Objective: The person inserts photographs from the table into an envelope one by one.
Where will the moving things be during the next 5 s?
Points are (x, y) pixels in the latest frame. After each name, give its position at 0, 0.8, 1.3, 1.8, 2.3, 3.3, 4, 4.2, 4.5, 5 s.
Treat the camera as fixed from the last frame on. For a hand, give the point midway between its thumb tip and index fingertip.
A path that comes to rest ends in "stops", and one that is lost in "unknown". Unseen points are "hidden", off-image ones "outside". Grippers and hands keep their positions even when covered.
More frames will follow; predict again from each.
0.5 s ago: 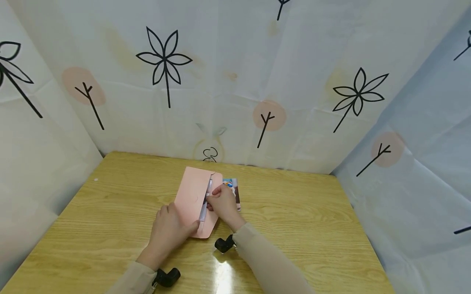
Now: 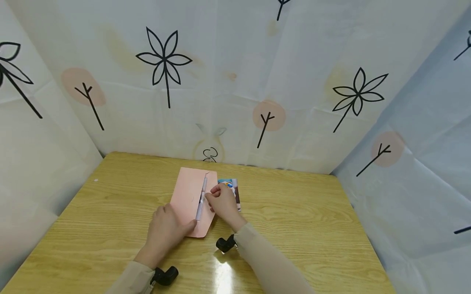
colorful animal photograph: (229, 189) (224, 195) (224, 195) (224, 195) (224, 198) (231, 199) (234, 190) (236, 184) (235, 181) (234, 177)
left hand: (180, 219) (175, 217) (173, 213) (171, 212) (170, 213) (171, 214) (173, 213) (173, 214) stops
right hand: (207, 195) (226, 186) (232, 190) (228, 197) (231, 199) (241, 199) (245, 191) (245, 188) (245, 186) (241, 184)

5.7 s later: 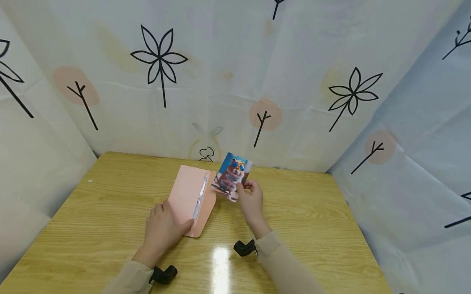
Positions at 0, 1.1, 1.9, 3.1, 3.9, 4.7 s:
colorful animal photograph: (232, 176) (218, 189) (208, 198) (206, 199) (200, 201) hidden
right hand: (239, 185) (225, 195) (215, 201) (205, 201) (204, 200) (233, 191)

